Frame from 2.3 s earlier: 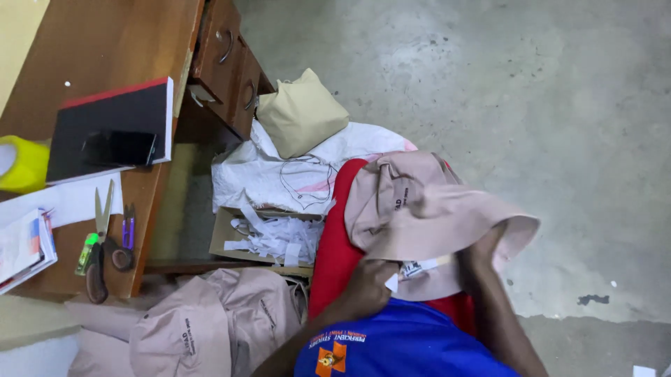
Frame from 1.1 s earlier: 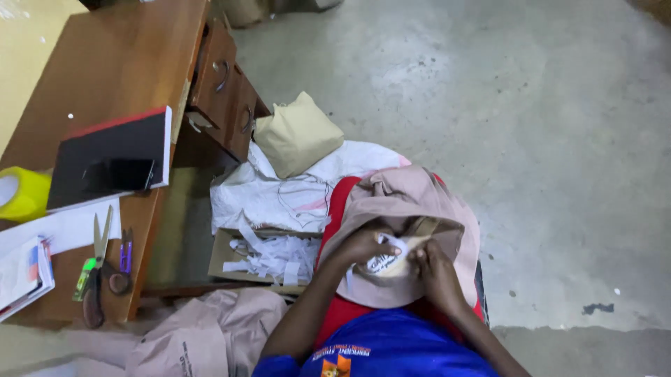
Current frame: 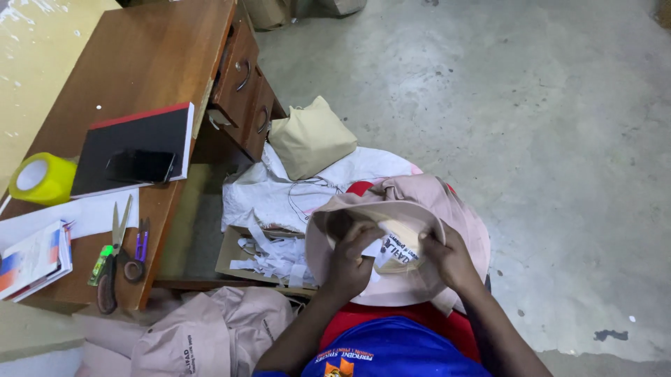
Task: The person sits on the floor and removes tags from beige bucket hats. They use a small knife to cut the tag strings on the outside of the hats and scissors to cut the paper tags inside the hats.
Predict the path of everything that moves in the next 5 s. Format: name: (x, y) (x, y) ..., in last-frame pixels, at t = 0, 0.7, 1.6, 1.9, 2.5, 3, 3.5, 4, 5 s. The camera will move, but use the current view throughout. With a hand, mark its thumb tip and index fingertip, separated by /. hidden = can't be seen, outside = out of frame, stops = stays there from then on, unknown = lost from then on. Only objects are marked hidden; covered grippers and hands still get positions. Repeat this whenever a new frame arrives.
beige bucket hat: (377, 251) (375, 258) (386, 250) (376, 248) (373, 266) (375, 264) (384, 242) (416, 259) (406, 260)
white paper strip: (373, 251) (390, 265) (375, 287) (370, 290) (369, 281) (376, 274) (369, 287) (408, 273) (242, 238)
left hand: (372, 250)/(386, 235) (401, 262)/(399, 258) (401, 260)/(400, 271) (382, 253)/(383, 267) (383, 268)/(369, 282) (382, 248)/(378, 256) (394, 255)/(391, 253) (402, 282)/(413, 262) (258, 232)/(262, 231)
right hand: (421, 240)/(416, 232) (397, 262)/(402, 269) (407, 252)/(405, 237) (397, 265)/(402, 266) (390, 276)/(391, 270) (402, 262)/(399, 243) (409, 256)/(404, 248) (418, 256)/(419, 260) (406, 263)/(412, 276)

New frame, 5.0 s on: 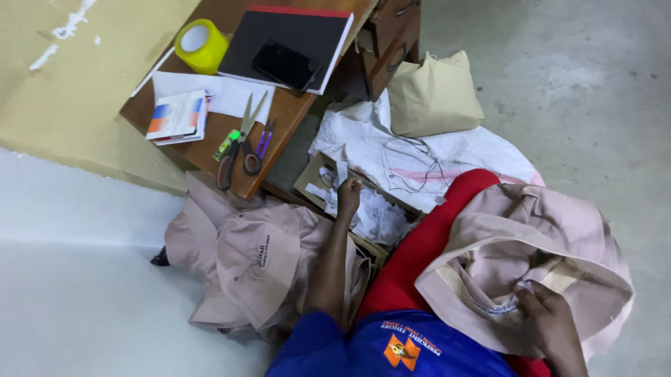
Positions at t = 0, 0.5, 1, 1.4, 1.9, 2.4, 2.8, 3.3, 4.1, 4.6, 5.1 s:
beige bucket hat: (519, 285) (517, 282) (513, 285) (503, 277) (508, 277) (504, 274) (498, 271) (457, 245) (245, 293) stops
beige bucket hat: (545, 209) (545, 209) (545, 209) (545, 209) (545, 209) (545, 209) (545, 209) (545, 209) (545, 209) (545, 209) (522, 248)
large dark-handled scissors: (241, 141) (241, 141) (245, 137) (342, 177) (447, 313) (465, 313) (492, 273) (430, 197) (357, 191) (358, 187) (282, 153)
small white paper scrap: (524, 286) (522, 285) (521, 287) (512, 283) (531, 290) (512, 288) (498, 299) (503, 316) (403, 233) hidden hidden
left hand: (361, 177)/(362, 177) (236, 156)/(220, 162) (249, 152)/(234, 163) (328, 213)/(333, 202) (410, 330)/(400, 324) (440, 330)/(430, 322) (443, 285)/(451, 265) (399, 211)/(403, 199) (366, 222)/(347, 201) (368, 217)/(359, 207) (279, 179)/(262, 170)
right hand: (517, 288)/(517, 303) (516, 288)/(524, 306) (515, 288)/(519, 308) (515, 282)/(505, 292) (531, 289)/(517, 291) (513, 290)/(504, 301) (495, 296)/(488, 309) (498, 310)/(494, 318) (400, 221)/(394, 220) (404, 234)/(391, 221) (549, 266)/(590, 267)

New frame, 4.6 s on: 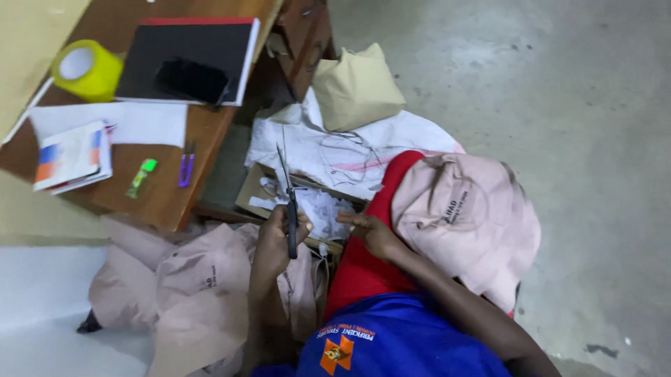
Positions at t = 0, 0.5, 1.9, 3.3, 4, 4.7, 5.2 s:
beige bucket hat: (461, 218) (456, 221) (477, 243) (501, 241) stops
large dark-handled scissors: (290, 199) (196, 185) (163, 189) (181, 201) stops
purple thread snips: (186, 165) (186, 165) hidden (452, 252) (458, 253) (455, 259) (454, 260)
left hand: (311, 224)/(300, 215) (209, 206)/(187, 201) (178, 172)/(178, 174) (445, 256)/(453, 231) (442, 257)/(458, 240) (446, 267)/(457, 245) (441, 267)/(459, 245)
right hand: (351, 230)/(336, 220) (480, 227)/(510, 219) (457, 250)/(465, 226) (501, 281)/(486, 252) (500, 284)/(480, 256) (501, 279)/(476, 255) (497, 278)/(476, 254)

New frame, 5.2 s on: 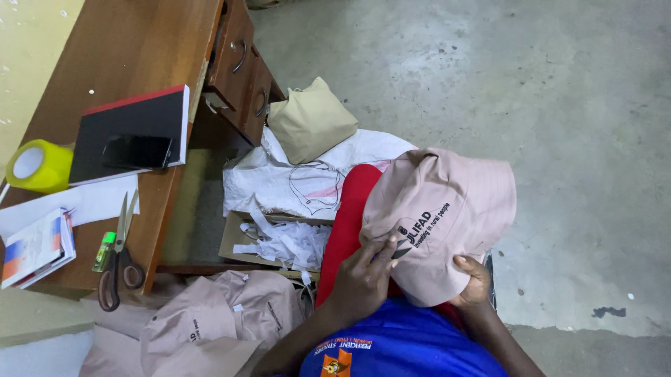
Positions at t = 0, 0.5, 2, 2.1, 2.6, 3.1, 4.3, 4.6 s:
left hand: (389, 260)/(396, 236) (386, 261)/(393, 238) (387, 253)/(386, 233) (388, 258)/(386, 237) (388, 263)/(392, 242) (389, 263)/(391, 243) (374, 257)/(390, 245) (377, 259)/(384, 240)
right hand: (460, 260)/(438, 243) (455, 257)/(433, 245) (457, 263)/(432, 250) (452, 268)/(433, 250) (447, 277)/(447, 270) (438, 284)/(445, 271) (449, 273)/(447, 276) (441, 287)/(447, 270)

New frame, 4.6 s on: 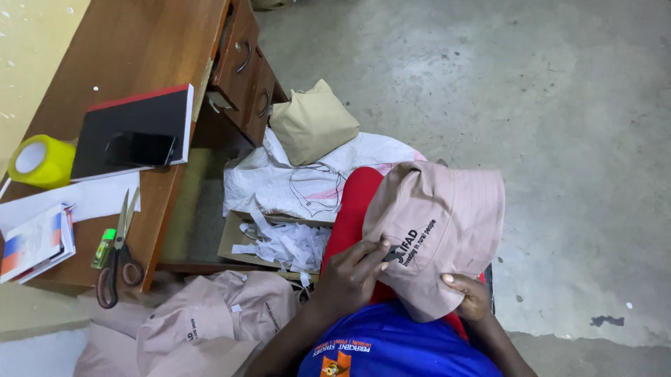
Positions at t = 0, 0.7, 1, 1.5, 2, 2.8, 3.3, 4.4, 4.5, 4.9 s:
left hand: (382, 261)/(389, 242) (380, 264)/(391, 247) (377, 263)/(395, 253) (378, 262)/(390, 248) (377, 261)/(390, 248) (381, 269)/(397, 253) stops
right hand: (442, 291)/(449, 275) (446, 293)/(447, 283) (456, 287)/(445, 265) (456, 282)/(452, 286) (447, 290)/(448, 283) (445, 288)/(449, 278) (444, 288)/(446, 281) (442, 288)/(444, 280) (446, 282)/(443, 284) (441, 289)/(441, 283)

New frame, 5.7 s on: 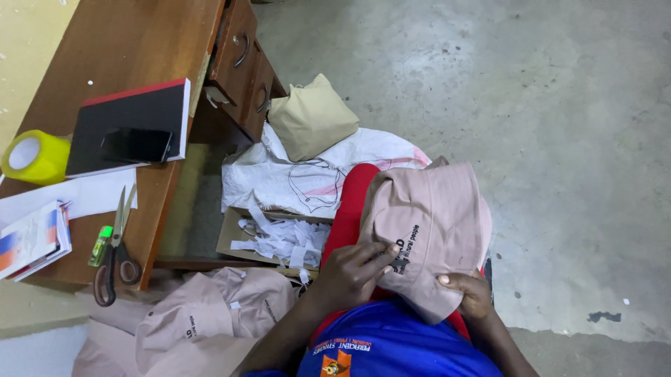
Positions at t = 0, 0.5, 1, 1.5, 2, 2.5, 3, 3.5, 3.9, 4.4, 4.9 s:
purple thread snips: (396, 262) (397, 262) (394, 256) (393, 254) (395, 253) (394, 254) stops
left hand: (381, 265)/(397, 250) (377, 263)/(398, 254) (377, 259)/(396, 247) (390, 259)/(395, 237) (391, 259)/(395, 240) (389, 260)/(395, 241) (377, 253)/(396, 242) (380, 255)/(394, 240) (381, 254)/(388, 237) (372, 255)/(390, 249) (379, 257)/(391, 239)
right hand: (444, 282)/(433, 257) (444, 280)/(446, 282) (442, 274)/(443, 280) (443, 281)/(451, 292) (447, 284)/(439, 276) (445, 282)/(432, 262) (446, 282)/(448, 284) (444, 282)/(431, 270) (448, 286)/(434, 247) (449, 287)/(431, 256) (446, 287)/(429, 256)

